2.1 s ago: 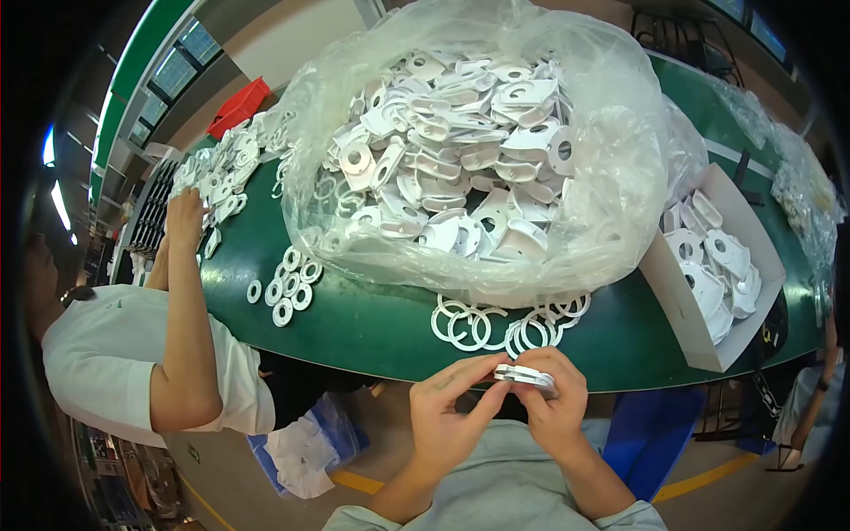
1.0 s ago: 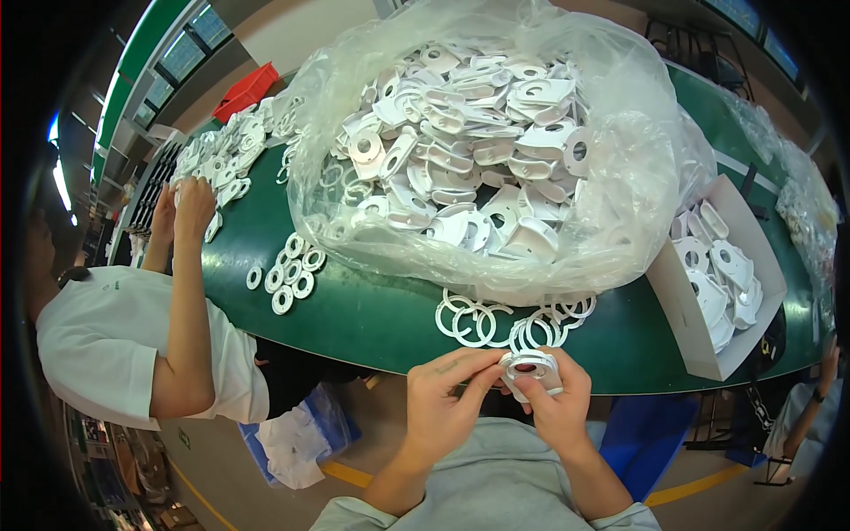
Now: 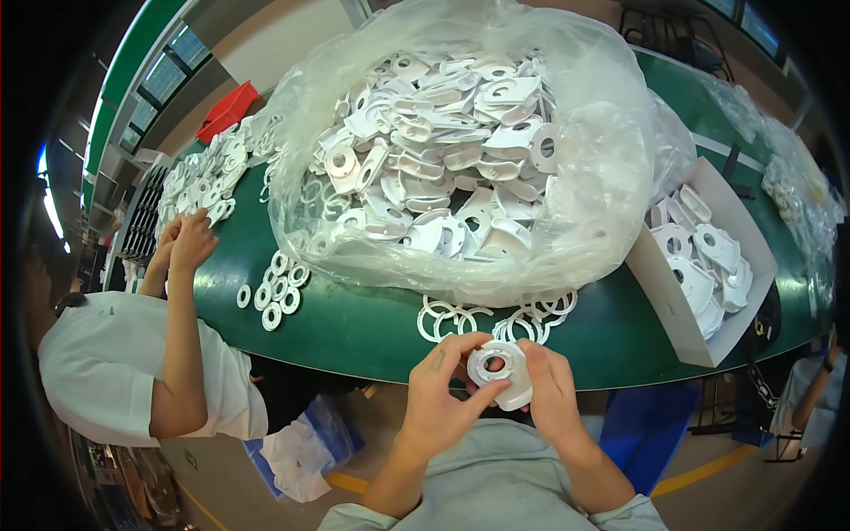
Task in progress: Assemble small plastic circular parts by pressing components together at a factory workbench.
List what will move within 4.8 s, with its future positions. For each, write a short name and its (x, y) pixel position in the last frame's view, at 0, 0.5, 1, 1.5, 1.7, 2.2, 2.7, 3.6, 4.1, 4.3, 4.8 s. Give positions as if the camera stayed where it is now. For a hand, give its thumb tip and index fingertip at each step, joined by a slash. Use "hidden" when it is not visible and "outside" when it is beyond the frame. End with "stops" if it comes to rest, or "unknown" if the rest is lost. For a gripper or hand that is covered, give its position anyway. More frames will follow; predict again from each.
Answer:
white plastic housing with fitted ring: (502, 372) (507, 362) (505, 363) (507, 359) (504, 364) (508, 362) (537, 364) hidden hidden hidden hidden
white plastic housing plate: (425, 235) (425, 235) (425, 235) (425, 235) (425, 235) (425, 235) (425, 235) (381, 256) (475, 355) (471, 354) (461, 365)
small white round insert: (290, 300) (290, 300) (290, 300) (290, 300) (290, 300) (290, 300) (290, 300) (290, 300) (290, 300) (296, 301) (446, 352)
left hand: (498, 376)/(488, 340) (491, 372)/(488, 326) (481, 353)/(481, 331) (497, 363)/(491, 324) (479, 358)/(483, 328) (490, 370)/(486, 320) (489, 367)/(494, 332) (385, 266)/(381, 251) (325, 327)/(315, 322) (306, 310)/(295, 302) (427, 352)/(424, 346)
right hand: (528, 347)/(504, 369) (510, 379)/(498, 346) (506, 379)/(496, 349) (508, 373)/(500, 343) (505, 378)/(495, 348) (509, 376)/(501, 346) (538, 376)/(540, 342) (543, 365)/(524, 347) (470, 369)/(461, 336) (468, 370)/(462, 340) (457, 383)/(449, 353)

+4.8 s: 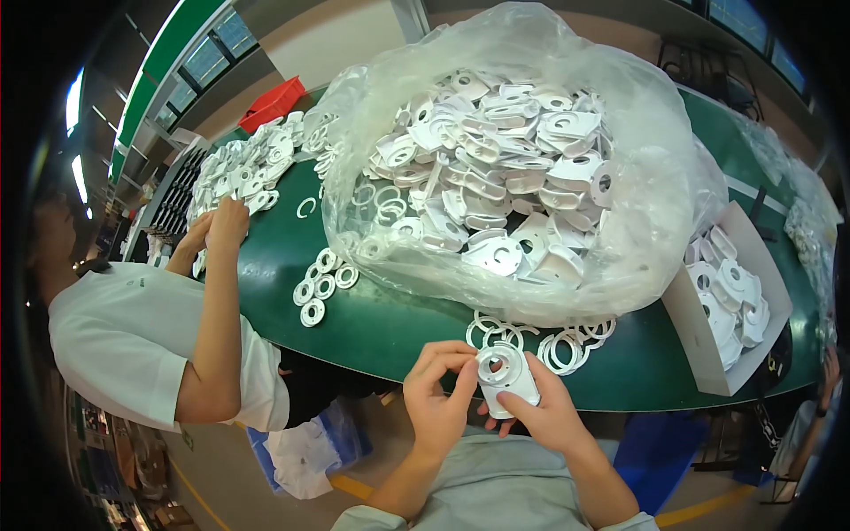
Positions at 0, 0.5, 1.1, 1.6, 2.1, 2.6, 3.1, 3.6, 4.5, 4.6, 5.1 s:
white plastic housing plate: (506, 378) (511, 390) (547, 393) (548, 381) (549, 383) (550, 385) (552, 384) (554, 379) (543, 394) (545, 396) (540, 386)
small white round insert: (495, 365) (500, 375) (543, 380) (546, 369) (546, 368) (545, 369) (547, 368) (551, 368) (541, 374) (540, 374) (535, 378)
thin white split ring: (487, 335) (487, 335) (493, 337) (492, 338) (525, 348) (558, 367) (559, 369) (559, 367) (556, 381) (559, 384) (546, 378)
left hand: (474, 364)/(472, 358) (488, 374)/(482, 354) (479, 352)/(493, 336) (475, 324)/(488, 308) (512, 330)/(518, 319) (543, 351)/(548, 340) (544, 353)/(551, 340) (523, 370)/(530, 354) (524, 380)/(537, 356) (529, 388)/(544, 367) (537, 392)/(538, 356)
right hand: (499, 396)/(493, 367) (507, 386)/(496, 384) (552, 385)/(538, 381) (554, 375)/(538, 375) (566, 365)/(535, 370) (574, 356)/(531, 371) (549, 389)/(535, 365) (551, 388)/(539, 363) (543, 385)/(530, 389) (538, 385)/(531, 390) (572, 357)/(537, 382)

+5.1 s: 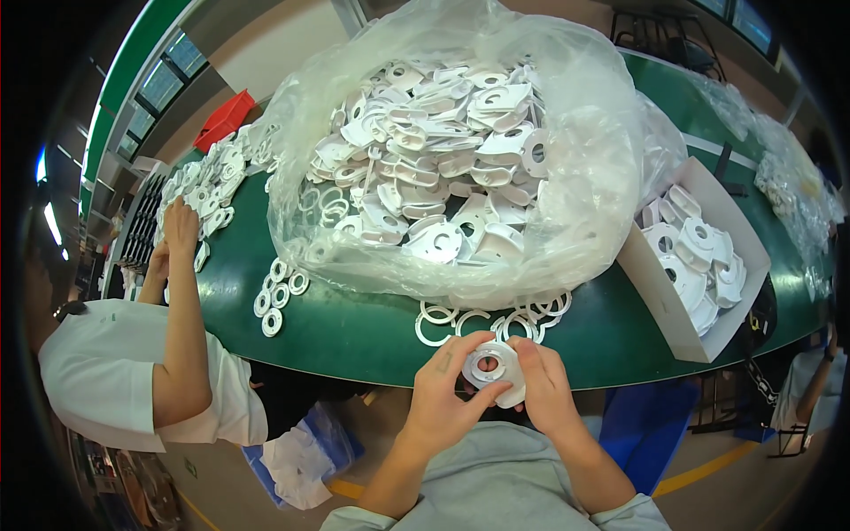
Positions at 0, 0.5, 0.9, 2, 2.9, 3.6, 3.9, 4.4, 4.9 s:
white plastic housing plate: (495, 372) (509, 376) (733, 272) hidden hidden hidden hidden hidden hidden
white plastic housing plate: (434, 243) (434, 243) (454, 238) (526, 337) (515, 346) (521, 347) (532, 340) (518, 336) (519, 338)
small white round insert: (487, 364) (501, 367) (735, 257) hidden hidden hidden hidden hidden hidden
small white round insert: (299, 283) (299, 283) (299, 283) (299, 283) (492, 334) (512, 336) (524, 328) (512, 319) (512, 326)
thin white split ring: (486, 365) (499, 367) (735, 257) hidden hidden hidden hidden hidden hidden
thin white split ring: (436, 328) (436, 328) (436, 328) (436, 328) (436, 328) (436, 328) (436, 334) (466, 343) (507, 326)
left hand: (495, 377)/(491, 341) (497, 377)/(495, 335) (451, 247)/(443, 225) (515, 377)/(507, 337) (487, 366)/(495, 346) (460, 378)/(485, 358) (428, 360)/(430, 339) (441, 334)/(444, 321) (489, 335)/(483, 326)
right hand: (526, 338)/(495, 367) (514, 365)/(501, 368) (744, 267)/(732, 258) (510, 358)/(520, 313) (515, 362)/(509, 320) (518, 350)/(516, 327) (533, 335)/(528, 317) (537, 329)/(519, 310) (519, 348)/(516, 318)

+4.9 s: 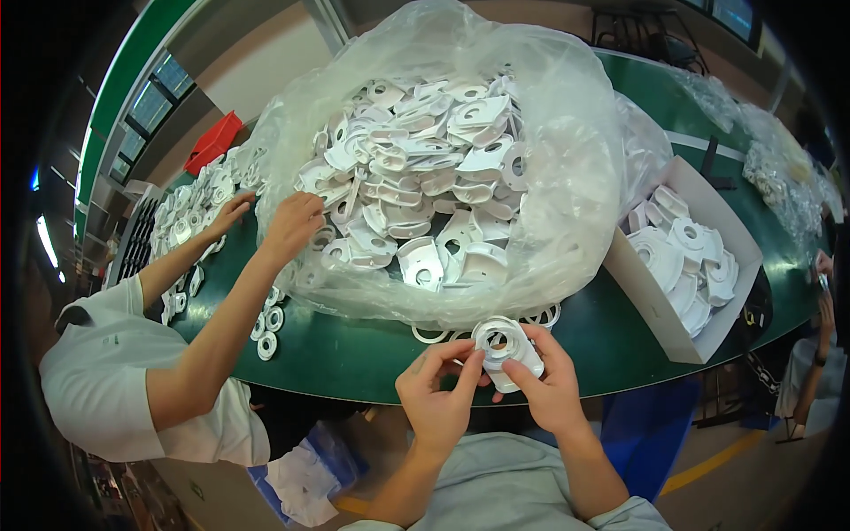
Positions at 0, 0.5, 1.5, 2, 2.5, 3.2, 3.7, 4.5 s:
white plastic housing plate: (507, 352) (511, 359) (506, 363) (503, 368) (504, 372) (497, 379) (489, 390) (505, 411)
small white round insert: (498, 341) (498, 348) (499, 355) (493, 359) (494, 364) hidden hidden hidden
thin white split ring: (494, 341) (499, 348) (501, 351) (495, 358) (495, 363) (495, 366) (485, 374) hidden
left hand: (477, 351)/(471, 342) (481, 356)/(473, 331) (483, 362)/(485, 351) (472, 357)/(477, 347) (473, 365)/(479, 349) (481, 374)/(485, 350) (475, 368)/(474, 361) (479, 441)/(477, 428)
right hand: (508, 362)/(503, 332) (509, 365)/(507, 336) (517, 353)/(498, 357) (499, 362)/(494, 363) (503, 360)/(491, 363) (499, 368)/(490, 374) (496, 368)/(495, 381) (486, 455)/(495, 438)

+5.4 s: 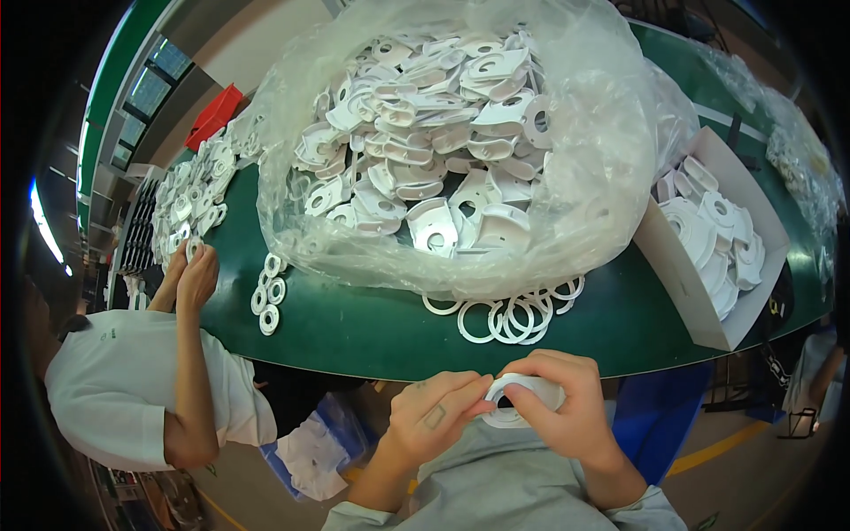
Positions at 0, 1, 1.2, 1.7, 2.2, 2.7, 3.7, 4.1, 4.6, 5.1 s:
white plastic housing plate: (522, 397) (511, 415) (515, 417) (512, 422) (501, 364) (503, 370) (673, 359) hidden hidden hidden
white plastic housing plate: (432, 227) (432, 227) (432, 227) (432, 227) (432, 227) (432, 227) (432, 227) (430, 233) (433, 209) (465, 368)
small white round insert: hidden hidden hidden hidden (500, 353) (501, 360) (680, 349) hidden hidden hidden
thin white split ring: hidden hidden hidden hidden (500, 353) (501, 360) (680, 349) hidden hidden hidden
left hand: (496, 399)/(484, 379) (495, 435)/(484, 432) (498, 447)/(481, 440) (503, 458)/(485, 447) (495, 384)/(491, 341) (496, 382)/(497, 352) (425, 330)/(433, 315) (438, 274)/(431, 250) (406, 244)/(409, 232) (424, 374)/(434, 359)
right hand: (515, 392)/(508, 377) (506, 443)/(503, 433) (499, 457)/(504, 442) (504, 447)/(501, 439) (510, 379)/(506, 350) (507, 383)/(506, 354) (701, 349)/(691, 332) (775, 231)/(780, 195) (570, 336)/(563, 307) (468, 374)/(463, 330)

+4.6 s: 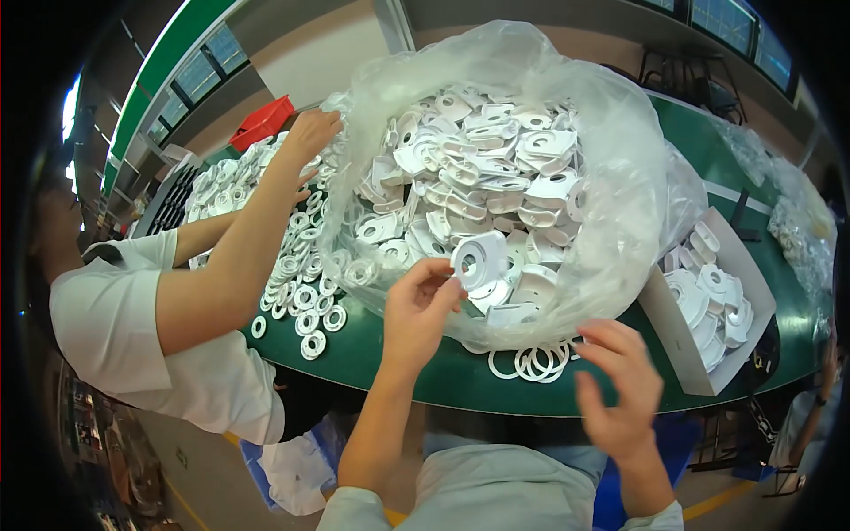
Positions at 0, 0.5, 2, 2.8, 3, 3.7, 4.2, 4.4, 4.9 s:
white plastic housing plate: (479, 260) (491, 395) (559, 402) (517, 407) stops
small white round insert: hidden hidden (550, 393) (506, 398) (498, 402) stops
thin white split ring: hidden hidden (468, 357) (484, 393) (498, 398) stops
left hand: (452, 286)/(455, 277) (455, 398)/(464, 385) (463, 376)/(461, 364) (466, 416)/(470, 405) (475, 423)/(482, 411) (467, 413)/(476, 401) (480, 419)/(482, 396) (483, 418)/(485, 396) (481, 410)/(484, 391)
right hand: (582, 371)/(580, 346) (492, 401)/(494, 363) (559, 402)/(554, 390) (532, 399)/(511, 390) (528, 399)/(503, 393) (513, 421)/(500, 402) stops

